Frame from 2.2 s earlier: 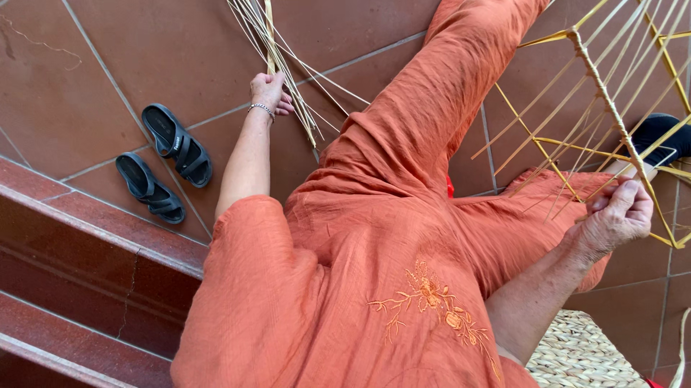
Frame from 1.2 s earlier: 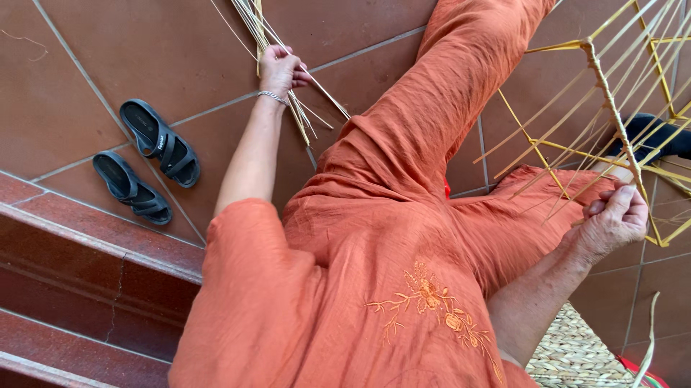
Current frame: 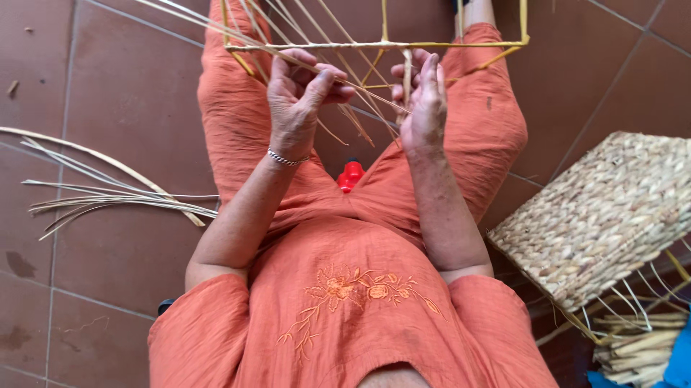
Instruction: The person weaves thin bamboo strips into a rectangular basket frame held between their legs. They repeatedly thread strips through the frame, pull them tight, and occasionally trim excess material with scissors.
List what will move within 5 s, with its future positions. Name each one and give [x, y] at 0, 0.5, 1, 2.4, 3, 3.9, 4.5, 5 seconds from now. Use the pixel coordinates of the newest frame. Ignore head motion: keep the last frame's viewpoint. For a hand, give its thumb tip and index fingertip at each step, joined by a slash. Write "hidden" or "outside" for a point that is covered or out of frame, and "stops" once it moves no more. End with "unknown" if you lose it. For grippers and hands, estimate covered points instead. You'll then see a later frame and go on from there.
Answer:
yellow rectangular basket frame: [376, 41] [379, 21] [381, 10] [377, 19] [380, 29] [371, 31] [354, 41] [352, 47]
thin bamboo strip: [292, 59] [302, 23] [273, 9] [157, 156] [225, 11] [390, 37] [383, 54] [381, 66]
short flat dried fiber strip: [407, 75] [409, 62] [409, 61] [408, 63] [407, 74] [399, 54] hidden hidden
left hand: [325, 71]/[311, 61] [323, 35]/[318, 21] [255, 2]/outside [169, 135]/[162, 130] [250, 10]/outside [395, 20]/[395, 20] [386, 41]/[389, 32] [390, 41]/[384, 35]
right hand: [436, 59]/[415, 53] [391, 85]/[391, 88] [397, 80]/[392, 87] [387, 93]/[387, 85] [395, 89]/[400, 73] [406, 65]/[410, 60] unknown

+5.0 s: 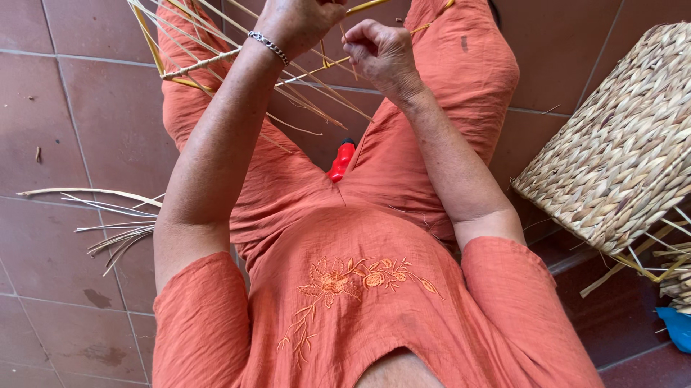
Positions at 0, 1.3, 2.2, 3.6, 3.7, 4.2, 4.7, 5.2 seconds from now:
yellow rectangular basket frame: [308, 27] [312, 11] [302, 7] outside [313, 2] [314, 6] [331, 13] outside
thin bamboo strip: [345, 38] outside [328, 7] outside [343, 8] [352, 13] [357, 16] hidden
short flat dried fiber strip: hidden [340, 36] [355, 35] [353, 3] [359, 9] [369, 28] hidden hidden
left hand: [346, 7]/[339, 2] [342, 14]/[339, 10] [342, 23]/[333, 2] [343, 24]/outside [350, 26]/[353, 4] [352, 20]/[359, 22] [201, 80]/[183, 51] [144, 211]/[147, 208]
right hand: [346, 44]/[345, 40] [336, 35]/[343, 43] [350, 40]/[359, 35] outside outside [363, 37]/[375, 19] [383, 22]/[380, 34] outside

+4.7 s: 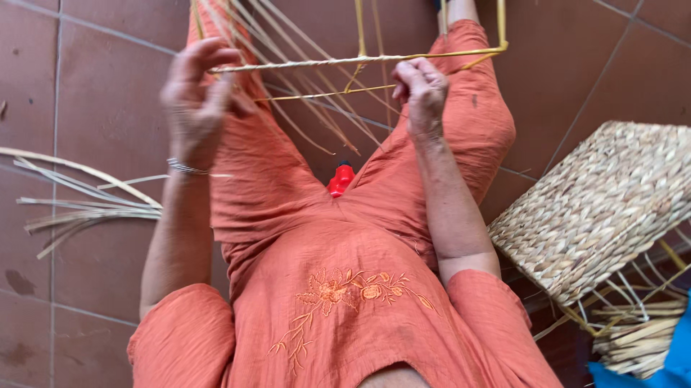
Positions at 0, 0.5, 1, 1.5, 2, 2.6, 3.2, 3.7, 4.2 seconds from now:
yellow rectangular basket frame: [358, 45] [389, 9] outside [395, 32] [392, 24] outside [399, 9] [368, 44] [350, 40]
thin bamboo strip: hidden [198, 167] [217, 155] [203, 131] [160, 229] hidden hidden hidden hidden
thin bamboo strip: hidden hidden hidden hidden hidden hidden [149, 180] [249, 130] [374, 68]
left hand: [228, 75]/[219, 43] [113, 192]/[117, 190] [181, 153]/[187, 152] [109, 125]/[121, 125] [87, 217]/[80, 215] [208, 193]/[210, 198] [107, 174]/[114, 178] outside [387, 16]/[386, 25]
right hand: [403, 64]/[398, 73] [459, 27]/[451, 33] [472, 22]/[464, 30] [441, 45]/[442, 54] [458, 33]/[457, 44] [494, 17]/[492, 26] [454, 31]/[454, 42] [410, 62]/[410, 64] [397, 65]/[399, 66]

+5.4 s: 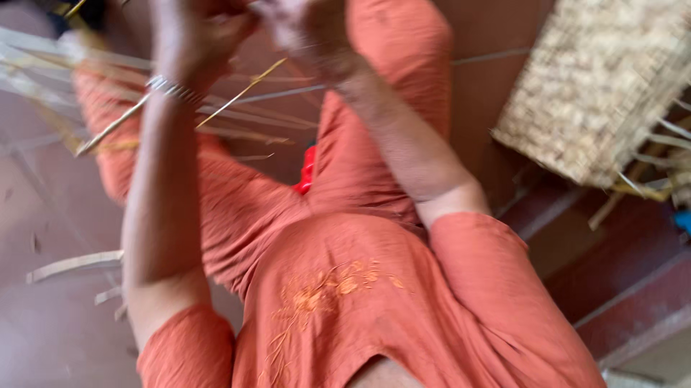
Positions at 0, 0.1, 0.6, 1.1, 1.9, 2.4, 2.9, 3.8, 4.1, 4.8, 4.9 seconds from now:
yellow rectangular basket frame: [162, 59] [156, 61] outside outside outside outside outside outside outside outside outside
bundle of thin bamboo strips: [110, 296] [110, 296] [110, 296] [110, 296] [110, 296] [110, 296] [110, 296] [110, 296] [110, 296] [174, 289] [165, 277]
thin bamboo strip: hidden hidden [250, 36] [235, 28] [246, 37] hidden hidden hidden hidden hidden hidden
left hand: [252, 16]/[248, 16] [244, 19]/[242, 13] [228, 7]/[225, 7] [206, 7]/[204, 7] [225, 8]/[213, 11] unknown

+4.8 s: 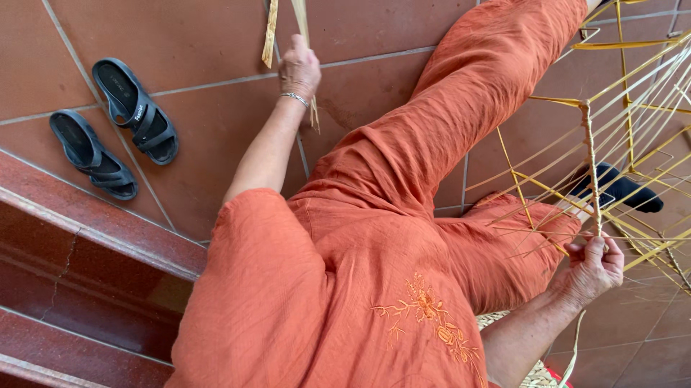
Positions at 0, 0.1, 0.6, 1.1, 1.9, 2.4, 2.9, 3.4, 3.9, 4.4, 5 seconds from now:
yellow rectangular basket frame: [618, 162] [618, 162] [610, 171] [589, 187] [567, 170] [571, 164] [577, 164] [575, 160] stops
bundle of thin bamboo strips: [303, 43] [329, 37] outside stops
long flat dried fiber strip: [271, 30] [271, 30] outside outside [575, 277] [605, 298] [605, 295] [651, 354] [537, 330] [547, 308] [530, 320]
left hand: [309, 40]/[304, 34] [330, 43]/[326, 35] [299, 18]/outside outside [422, 246]/[436, 237] [569, 194]/[563, 189] [568, 211]/[575, 200] [565, 205]/[567, 197] [558, 192]/[562, 189] stops
right hand: [600, 236]/[603, 236] [600, 237]/[602, 237] [595, 242]/[599, 242] [581, 231]/[586, 228] [603, 250]/[569, 212] [568, 212]/[570, 213] [572, 207]/[573, 205] [550, 313]/[552, 308] [497, 253]/[505, 256] [509, 232]/[497, 229] [511, 235]/[502, 235]

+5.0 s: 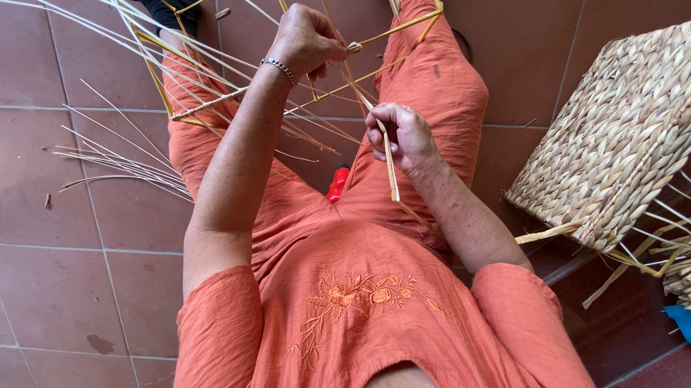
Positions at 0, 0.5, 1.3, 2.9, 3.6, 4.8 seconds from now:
long flat dried fiber strip: [391, 172] [380, 151] [371, 120] [356, 26] [356, 55] [427, 112]
right hand: [381, 108]/[374, 122] [358, 90]/[350, 100] [353, 96]/[350, 91] outside [358, 52]/[353, 58] [479, 156]/[474, 165]

